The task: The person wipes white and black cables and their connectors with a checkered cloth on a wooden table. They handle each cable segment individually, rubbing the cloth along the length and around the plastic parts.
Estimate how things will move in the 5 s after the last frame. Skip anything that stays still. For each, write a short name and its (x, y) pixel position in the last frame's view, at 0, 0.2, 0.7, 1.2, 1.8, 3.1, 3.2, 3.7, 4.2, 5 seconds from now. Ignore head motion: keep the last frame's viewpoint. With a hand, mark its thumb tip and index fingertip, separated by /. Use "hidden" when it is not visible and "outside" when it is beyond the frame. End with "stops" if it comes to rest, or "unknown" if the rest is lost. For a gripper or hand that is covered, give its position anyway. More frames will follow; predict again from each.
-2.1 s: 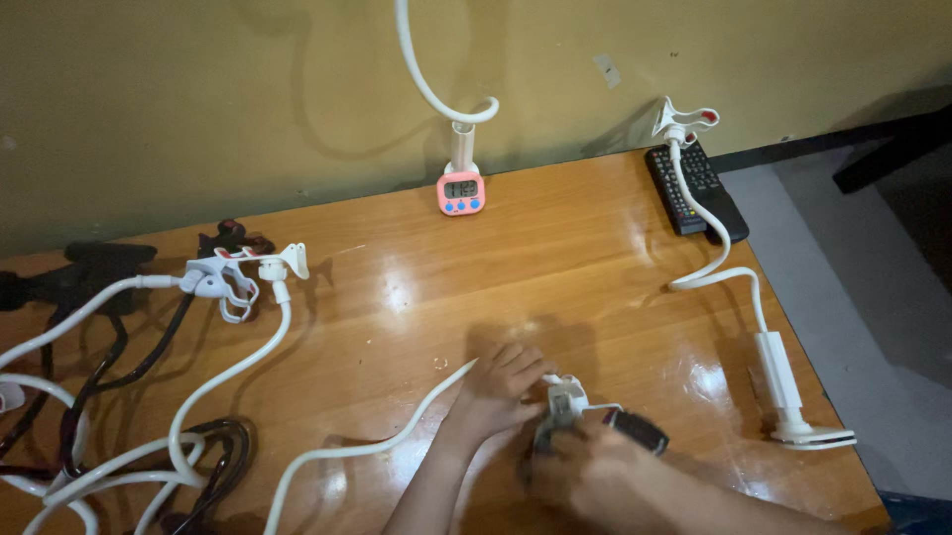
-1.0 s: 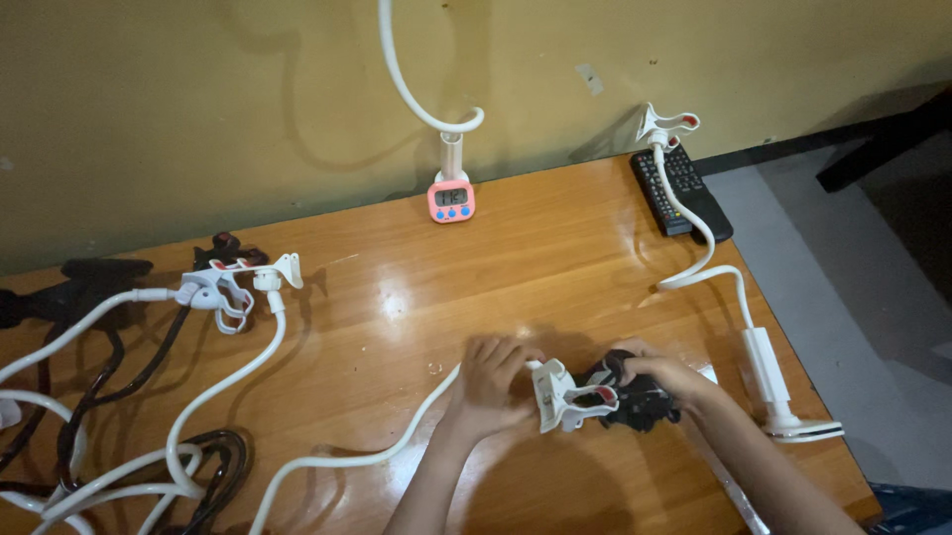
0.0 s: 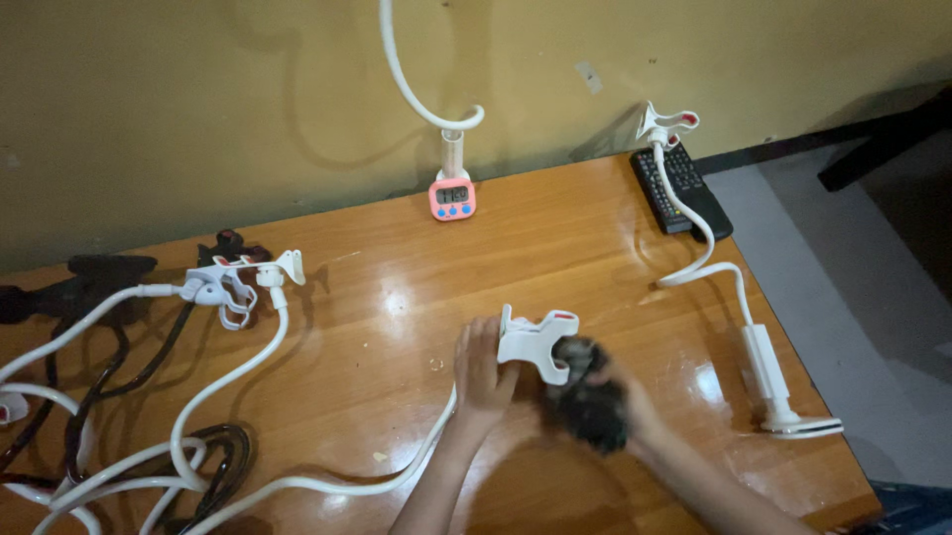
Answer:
black checkered cloth: (589, 398) (580, 412) (562, 359) (572, 351) (567, 359) (580, 341) (594, 310) (577, 348) (579, 354) (555, 356)
white gooseneck phone holder: (402, 479) (402, 480) (405, 481) (372, 492) (358, 494) (350, 495) stops
left hand: (519, 356)/(503, 316) (519, 354)/(504, 321) (500, 355)/(501, 313) (491, 301)/(496, 300) (504, 278)/(502, 312) (484, 272)/(500, 305) stops
right hand: (594, 373)/(563, 350) (588, 388)/(568, 365) (551, 396)/(532, 368) (558, 401)/(541, 354) (558, 421)/(549, 369) (569, 378)/(550, 344) (562, 366)/(560, 328) (564, 382)/(541, 353) (566, 405)/(552, 364) (549, 399)/(524, 354)

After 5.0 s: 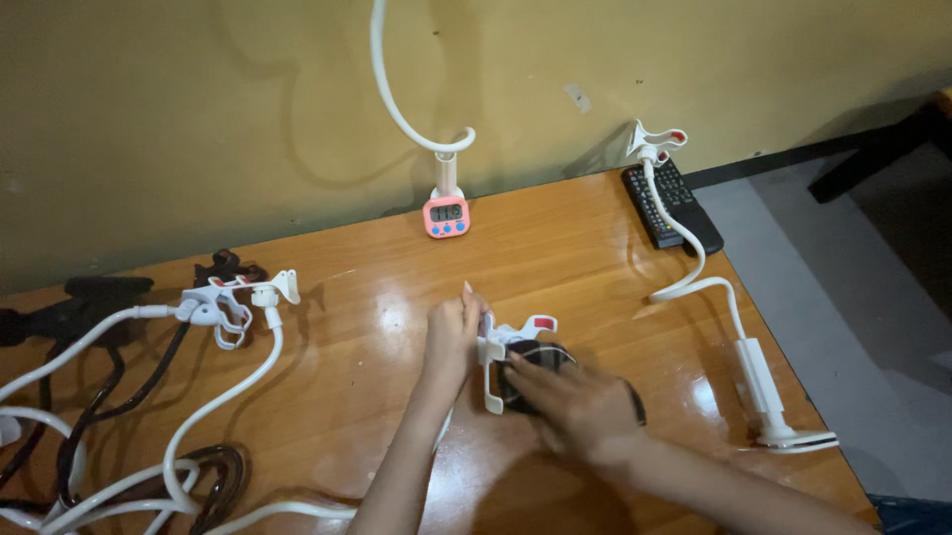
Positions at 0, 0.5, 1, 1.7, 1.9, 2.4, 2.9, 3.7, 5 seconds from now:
black checkered cloth: (544, 369) (511, 424) (526, 418) (530, 440) (531, 404) (598, 356) (544, 379) (586, 381) (576, 394)
white gooseneck phone holder: (342, 514) (342, 512) (341, 513) (342, 512) (342, 515) (337, 515) (343, 516) (348, 516) (369, 514)
left hand: (470, 286)/(487, 318) (461, 284)/(482, 316) (466, 288)/(487, 320) (466, 290)/(485, 317) (466, 291)/(485, 321) (466, 292)/(484, 316) (486, 302)/(488, 317) (475, 309)/(484, 314) (491, 337)/(497, 353)
right hand: (540, 412)/(514, 367) (528, 426)/(502, 374) (547, 416)/(515, 378) (542, 425)/(529, 399) (542, 391)/(529, 363) (617, 351)/(596, 315) (532, 428)/(503, 381) (587, 381)/(568, 348) (567, 358)/(538, 349)

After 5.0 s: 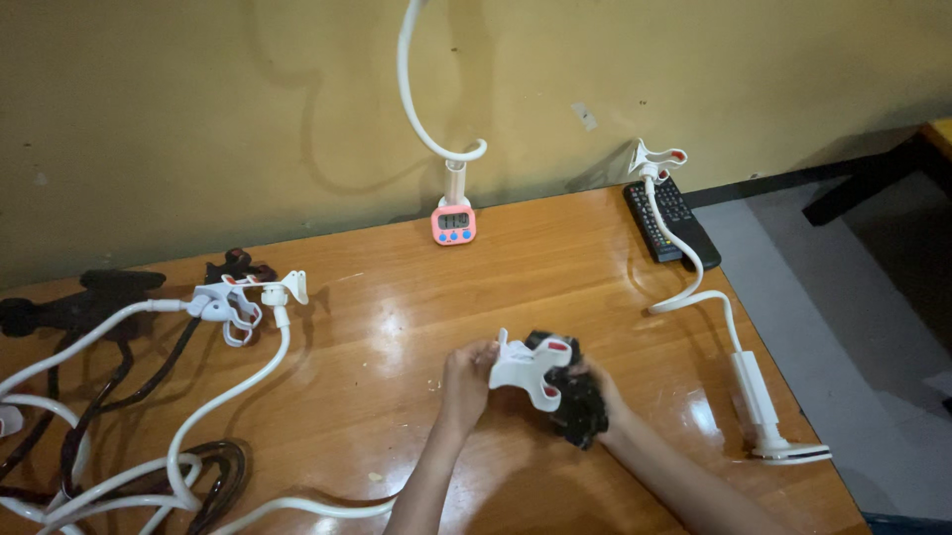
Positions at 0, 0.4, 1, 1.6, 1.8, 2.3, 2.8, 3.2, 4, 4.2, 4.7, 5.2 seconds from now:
black checkered cloth: (577, 398) (575, 395) (560, 352) (550, 365) (550, 393) (552, 366) (600, 399) (571, 385) (551, 377) (537, 406) (599, 369) (585, 399)
white gooseneck phone holder: (372, 510) (370, 511) (370, 508) (365, 508) (364, 510) (362, 512) (374, 503) (387, 432) (389, 433) (392, 436) (453, 453) (493, 459)
left hand: (496, 340)/(500, 356) (491, 332)/(499, 351) (495, 335)/(499, 348) (496, 336)/(495, 356) (495, 337)/(494, 362) (492, 338)/(493, 359) (501, 354)/(497, 366) (513, 337)/(486, 336) (499, 325)/(479, 339) (491, 317)/(474, 335) (508, 298)/(501, 308) (507, 290)/(542, 305)
right hand: (569, 363)/(541, 353) (573, 362)/(545, 351) (570, 384)/(555, 347) (540, 415)/(535, 371) (551, 430)/(528, 396) (553, 418)/(542, 375) (608, 395)/(595, 343) (546, 422)/(549, 375) (541, 415)/(545, 361) (527, 456)/(509, 408) (564, 400)/(543, 362) (586, 345)/(558, 344)

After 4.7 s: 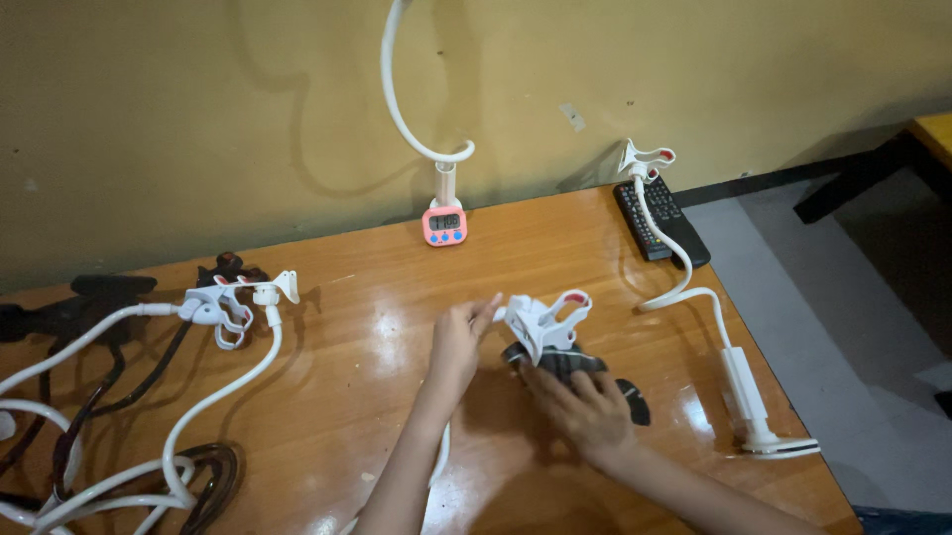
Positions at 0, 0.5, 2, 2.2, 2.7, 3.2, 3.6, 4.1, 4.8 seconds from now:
black checkered cloth: (573, 372) (561, 400) (579, 377) (545, 397) (549, 381) (564, 389) stops
white gooseneck phone holder: (442, 458) (481, 463) (468, 468) (461, 467) (460, 476) (367, 529) (416, 456) (436, 491) (382, 464)
left hand: (494, 302)/(490, 312) (493, 294)/(529, 309) (463, 311)/(481, 312) (447, 313)/(461, 297) (459, 320)/(464, 317) (504, 346)/(486, 317) (553, 422)/(495, 353) outside/(399, 527) (536, 515)/(518, 481)
right hand: (551, 403)/(530, 365) (573, 348)/(546, 347) (600, 345)/(570, 336) (570, 378)/(542, 353) (570, 348)/(575, 334) (458, 402)/(461, 363) (453, 354)/(446, 357) (491, 256)/(465, 289) (444, 453)/(401, 463)

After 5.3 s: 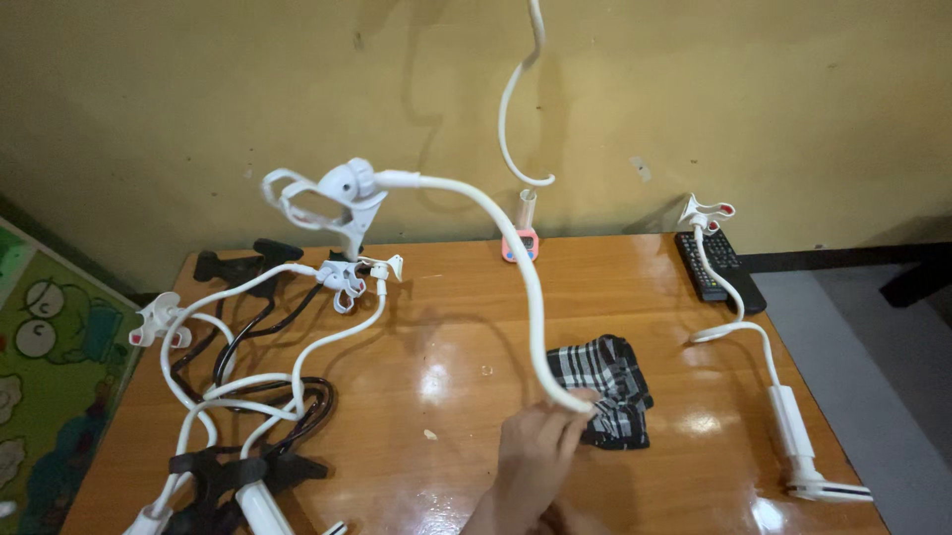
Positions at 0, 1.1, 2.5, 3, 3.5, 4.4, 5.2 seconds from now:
white gooseneck phone holder: (541, 372) (709, 323) (788, 302) (802, 292) (797, 296) (800, 289) (808, 286)
left hand: (590, 412)/(591, 394) (689, 307)/(686, 312) (701, 321)/(684, 331) (703, 316)/(681, 325) (701, 312)/(675, 322) (704, 306)/(686, 313) (695, 335)/(666, 325)
right hand: (562, 440)/(531, 433) (699, 481)/(696, 464) (778, 461)/(790, 424) (803, 432)/(815, 409) (797, 446)/(809, 424) (820, 424)/(832, 392) (794, 415)/(833, 389)

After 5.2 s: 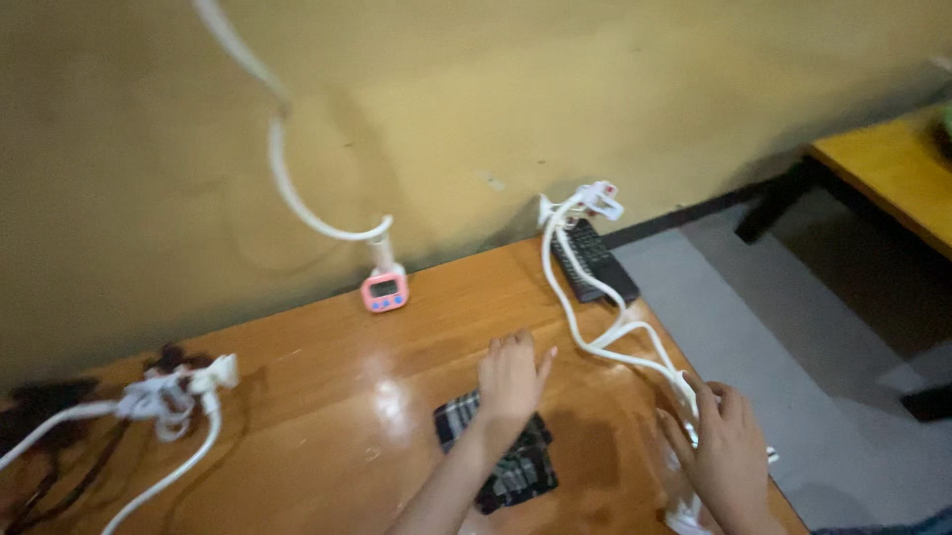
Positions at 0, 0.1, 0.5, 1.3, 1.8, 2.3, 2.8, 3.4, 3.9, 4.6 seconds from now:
white gooseneck phone holder: (595, 351) (588, 361) (359, 452) stops
white gooseneck phone holder: (131, 505) (131, 505) (131, 505) (131, 505) outside outside (151, 447) (244, 415) outside outside
left hand: (554, 351)/(526, 347) (544, 373)/(516, 366) (356, 493)/(330, 483) outside outside outside outside (154, 473)/(188, 475) (144, 511)/(178, 491) (148, 517)/(205, 516)
right hand: (661, 413)/(689, 375) (649, 419)/(672, 380) (458, 516)/(454, 482) (133, 525)/(154, 485) outside/(108, 496) outside (132, 473)/(143, 466) (200, 505)/(196, 469) (270, 492)/(273, 457) (327, 460)/(338, 404)

